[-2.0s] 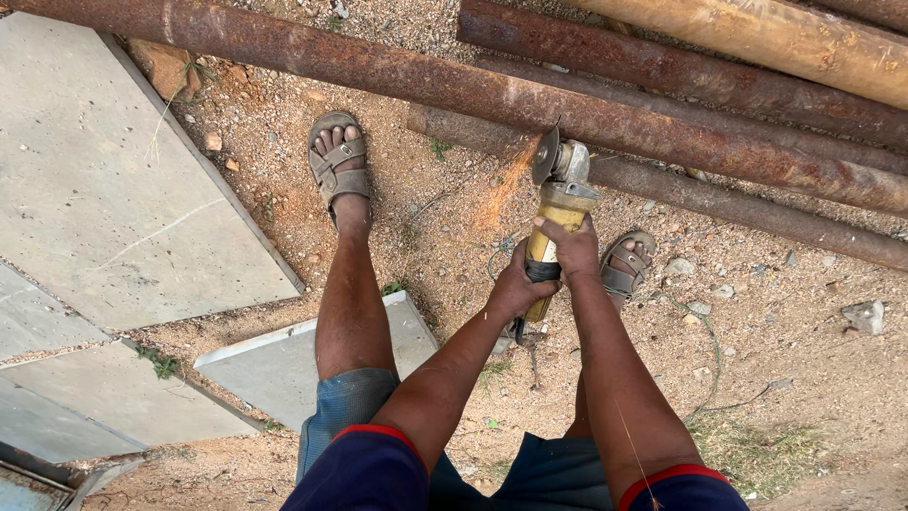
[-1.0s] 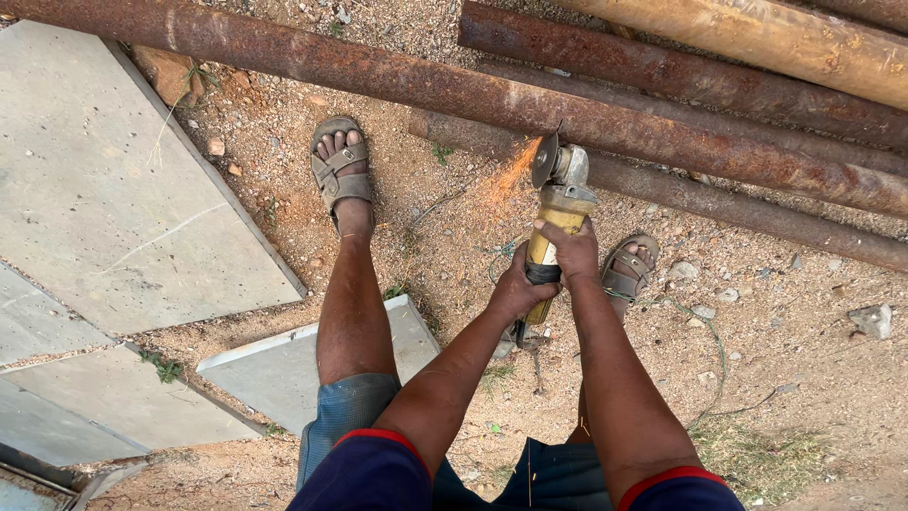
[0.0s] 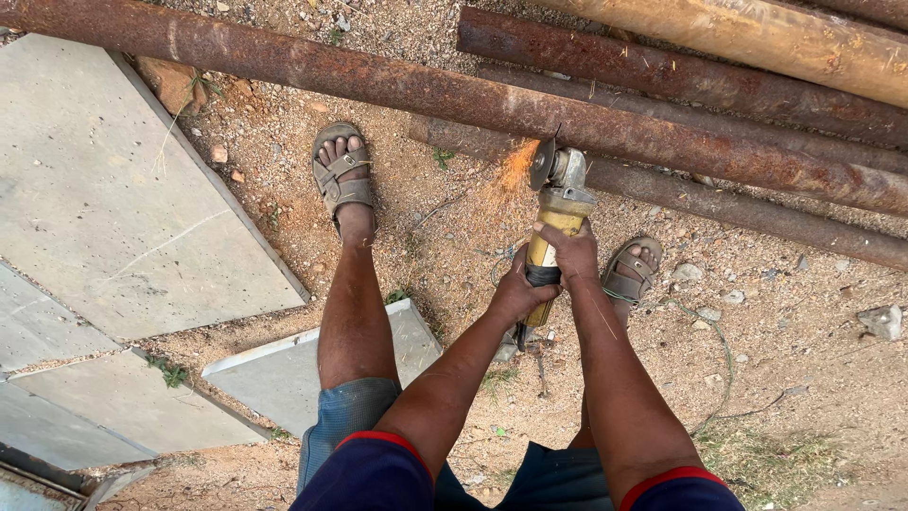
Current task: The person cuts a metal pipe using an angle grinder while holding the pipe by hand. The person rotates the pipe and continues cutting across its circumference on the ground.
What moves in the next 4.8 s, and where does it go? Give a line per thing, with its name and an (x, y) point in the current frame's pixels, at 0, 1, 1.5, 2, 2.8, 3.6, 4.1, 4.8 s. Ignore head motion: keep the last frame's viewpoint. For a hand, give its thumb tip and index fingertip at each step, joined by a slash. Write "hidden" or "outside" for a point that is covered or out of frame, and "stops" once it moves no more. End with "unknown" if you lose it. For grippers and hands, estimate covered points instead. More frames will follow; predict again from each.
yellow angle grinder: (558, 227) (574, 224) (580, 215) (578, 216) (578, 216) (581, 214) stops
left hand: (560, 293)/(529, 241) (580, 298)/(543, 244) (586, 289)/(551, 238) (587, 289)/(549, 242) (589, 287)/(553, 240) stops
right hand: (539, 226)/(557, 212) (557, 224)/(573, 210) (563, 213)/(577, 199) (562, 216)/(576, 202) (563, 214)/(578, 200) (565, 211)/(580, 197) stops

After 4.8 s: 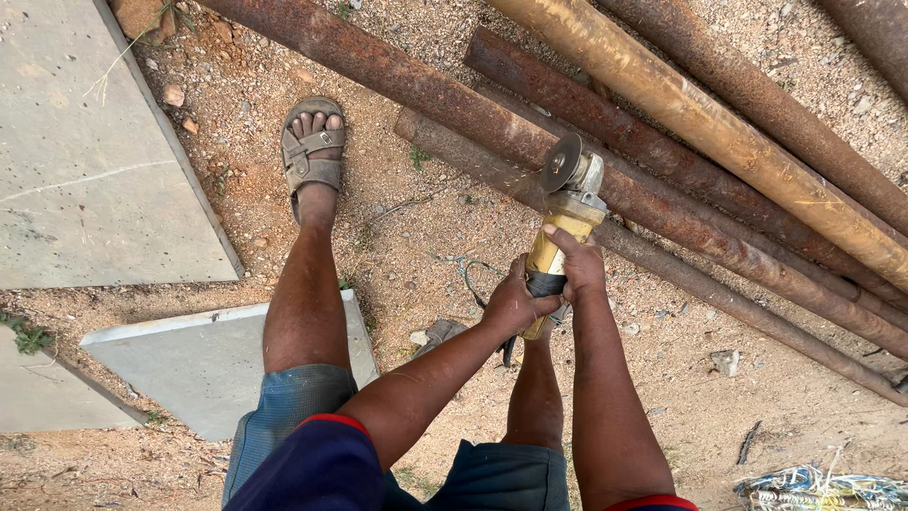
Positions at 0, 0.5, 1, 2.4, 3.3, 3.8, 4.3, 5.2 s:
yellow angle grinder: (562, 233) (562, 232) (564, 231) (570, 226) (574, 223) (574, 220) (571, 220) (549, 266)
left hand: (562, 306)/(531, 254) (561, 304)/(524, 251) (563, 303)/(532, 254) (579, 298)/(541, 257) (587, 295)/(531, 253) (593, 292)/(549, 253) (594, 289)/(555, 255) (507, 332)/(511, 267)
right hand: (550, 228)/(560, 221) (551, 228)/(559, 221) (552, 226)/(561, 218) (557, 219)/(563, 216) (559, 218)/(566, 219) (564, 211)/(563, 217) (562, 208)/(560, 219) (545, 269)/(542, 247)

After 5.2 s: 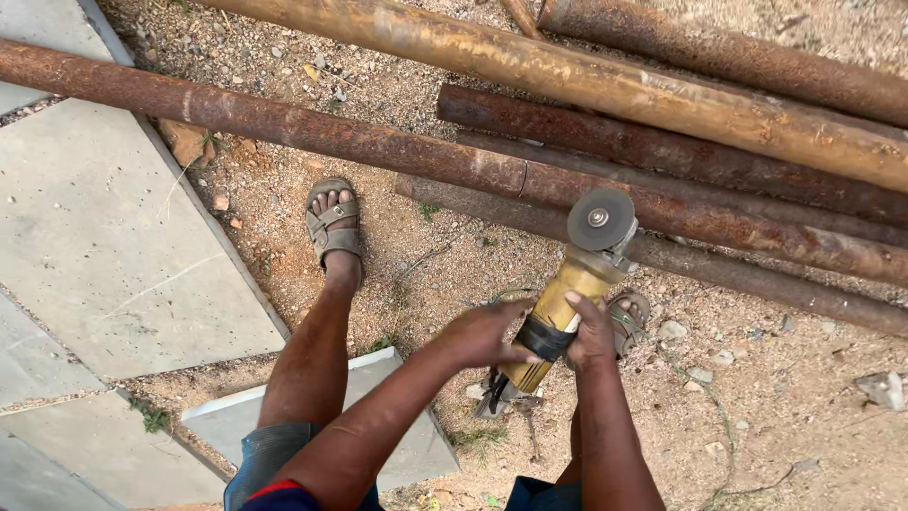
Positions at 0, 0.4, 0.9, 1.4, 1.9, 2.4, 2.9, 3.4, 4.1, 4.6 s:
yellow angle grinder: (570, 291) (588, 313) (582, 314) (576, 315) (569, 318) (540, 315) (532, 316) (534, 313) stops
long rusty brown metal pipe: (524, 179) (521, 179) (509, 216) (509, 218) (506, 217) (522, 216) stops
left hand: (533, 367)/(531, 298) (456, 203)/(475, 135) (439, 221)/(452, 191) (434, 227)/(456, 192) (438, 228)/(460, 182) (520, 375)/(488, 315) (537, 386)/(506, 332) (541, 380)/(513, 329) stops
right hand: (566, 295)/(565, 273) (590, 328)/(573, 289) (584, 334)/(565, 297) (581, 332)/(564, 296) (573, 332)/(563, 294) (527, 322)/(542, 298) (515, 320)/(535, 302) stops

